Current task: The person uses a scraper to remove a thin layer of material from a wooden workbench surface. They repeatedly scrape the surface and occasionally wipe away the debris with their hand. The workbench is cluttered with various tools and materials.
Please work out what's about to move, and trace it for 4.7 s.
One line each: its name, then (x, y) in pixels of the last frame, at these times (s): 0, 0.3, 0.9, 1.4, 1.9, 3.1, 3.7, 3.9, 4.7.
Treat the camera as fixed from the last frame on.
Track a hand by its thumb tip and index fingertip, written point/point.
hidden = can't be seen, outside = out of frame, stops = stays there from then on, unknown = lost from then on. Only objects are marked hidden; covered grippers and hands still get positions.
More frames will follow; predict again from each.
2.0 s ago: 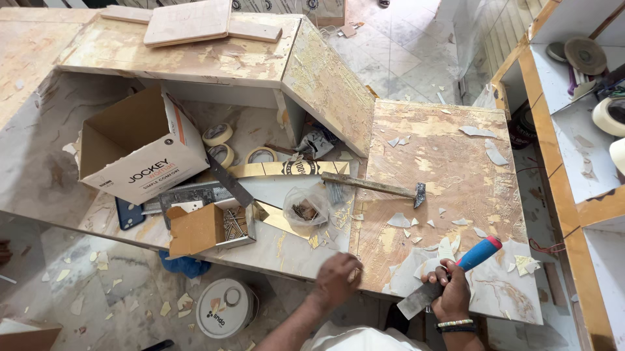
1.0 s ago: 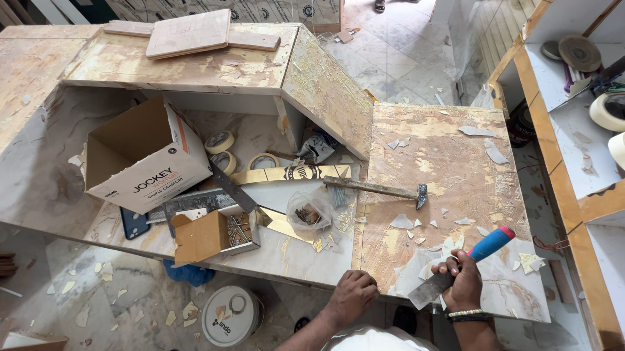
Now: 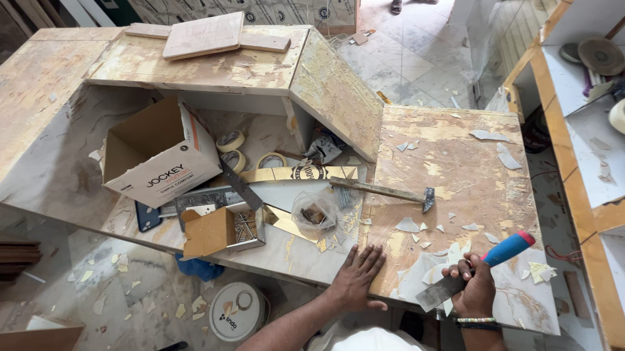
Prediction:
scraper with blue and red handle: (475, 270) (475, 275) (464, 271) (463, 274) (465, 276) (437, 265) (375, 308) (376, 288) (344, 266)
left hand: (387, 309)/(383, 254) (395, 309)/(383, 254) (363, 284)/(364, 281) (365, 276)/(356, 269) (362, 271)/(355, 269) (373, 315)/(365, 272) (351, 324)/(349, 311) (358, 305)/(354, 299) (321, 269)/(322, 275)
right hand: (473, 256)/(467, 257) (475, 259)/(469, 262) (464, 256)/(458, 258) (461, 259)/(456, 261) (464, 261)/(459, 263) (423, 256)/(426, 250) (364, 325)/(363, 300) (368, 299)/(365, 267) (347, 264)/(340, 258)

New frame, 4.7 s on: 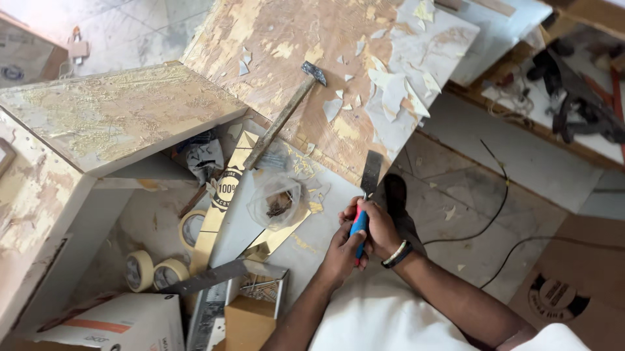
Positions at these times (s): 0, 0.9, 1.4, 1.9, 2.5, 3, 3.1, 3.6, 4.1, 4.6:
scraper with blue and red handle: (364, 205) (387, 210) hidden hidden (391, 202) (384, 199) (389, 200) (393, 204) (379, 211) (381, 203)
left hand: (362, 231)/(367, 232) (312, 198)/(314, 192) unknown
right hand: (362, 201)/(353, 206) (331, 172)/(330, 185) (338, 172)/(330, 186) (393, 181)/(374, 193) (393, 176)/(376, 187) (384, 171)/(363, 185) (385, 170)/(364, 185) (397, 181)/(380, 188) (385, 192)/(371, 196) (389, 179)/(376, 185)

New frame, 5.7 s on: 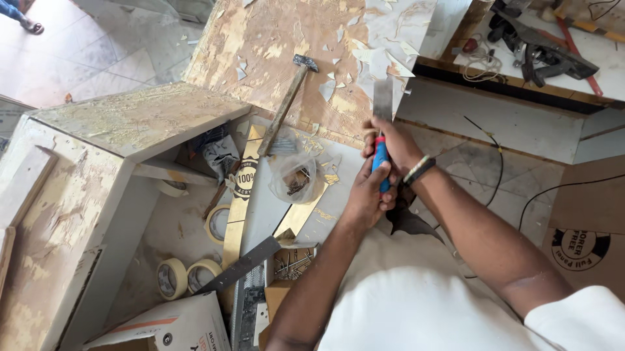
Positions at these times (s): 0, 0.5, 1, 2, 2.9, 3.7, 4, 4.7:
scraper with blue and red handle: (381, 137) (384, 161) (385, 155) (389, 152) (392, 154) (396, 123) (388, 149) (376, 140)
left hand: (385, 165)/(385, 166) (390, 178)/(390, 183) (388, 167)/(391, 172) (401, 177)/(397, 175) (391, 172)/(402, 177) (398, 140)/(397, 134) (391, 167)/(399, 172) (379, 157)/(387, 164)
right hand: (375, 122)/(366, 130) (382, 148)/(370, 155) (380, 144)/(369, 149) (385, 135)/(376, 139) (388, 159)/(380, 172) (395, 126)/(388, 141) (384, 151)/(380, 163) (375, 144)/(367, 156)

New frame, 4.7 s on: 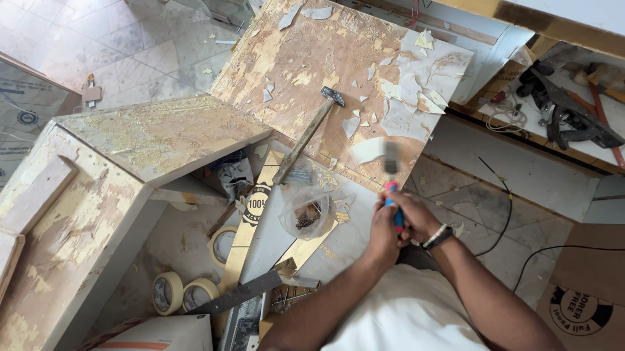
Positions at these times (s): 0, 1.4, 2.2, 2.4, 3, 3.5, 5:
scraper with blue and red handle: (393, 187) (397, 175) (406, 182) (409, 177) (409, 174) (407, 180) (410, 180)
left hand: (394, 205)/(401, 213) (398, 185)/(407, 197) (410, 194)/(412, 207) (416, 195)/(419, 210) (413, 192)/(416, 199) (414, 197)/(412, 210) (412, 195)/(414, 206)
right hand: (391, 192)/(381, 202) (396, 166)/(388, 175) (410, 172)/(396, 178) (414, 170)/(399, 176) (406, 168)/(398, 178) (413, 171)/(401, 179) (412, 170)/(401, 179)

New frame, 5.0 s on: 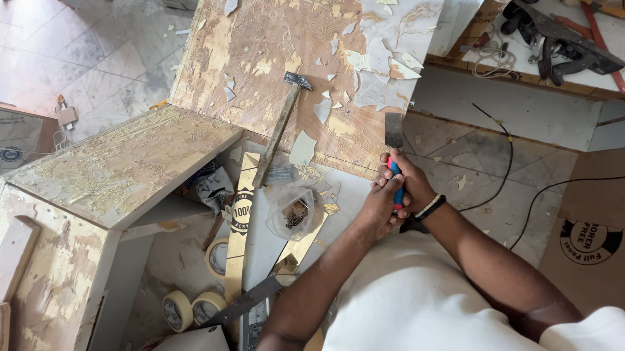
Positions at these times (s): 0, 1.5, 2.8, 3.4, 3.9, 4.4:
scraper with blue and red handle: (394, 161) (389, 153) (380, 149) (380, 148) (373, 148) (379, 145)
left hand: (399, 176)/(402, 187) (396, 169)/(398, 179) (389, 162)/(394, 173) (386, 162)/(392, 173) (386, 162)/(388, 171) (382, 159)/(385, 173)
right hand: (395, 150)/(385, 161) (389, 141)/(380, 154) (381, 136)/(371, 150) (376, 135)/(371, 150) (373, 133)/(364, 148) (375, 134)/(371, 148)

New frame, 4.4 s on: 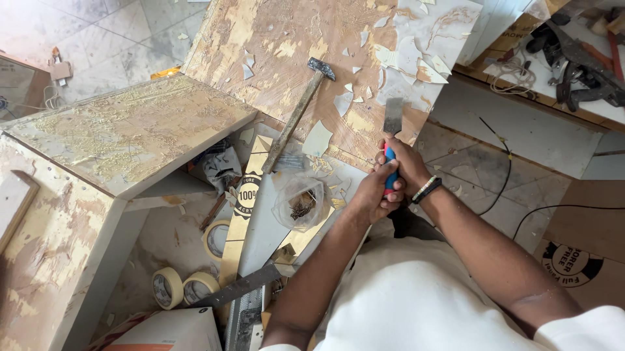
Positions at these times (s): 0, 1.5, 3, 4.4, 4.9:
scraper with blue and red handle: (391, 148) (385, 147) (397, 156) (391, 127) (396, 149)
left hand: (392, 163)/(392, 178) (387, 163)/(389, 184) (409, 176)/(409, 191) (406, 141)/(402, 147) (402, 167)/(403, 175)
right hand: (389, 136)/(382, 149) (378, 136)/(377, 151) (396, 142)/(389, 154) (386, 113)/(380, 122) (391, 139)/(382, 144)

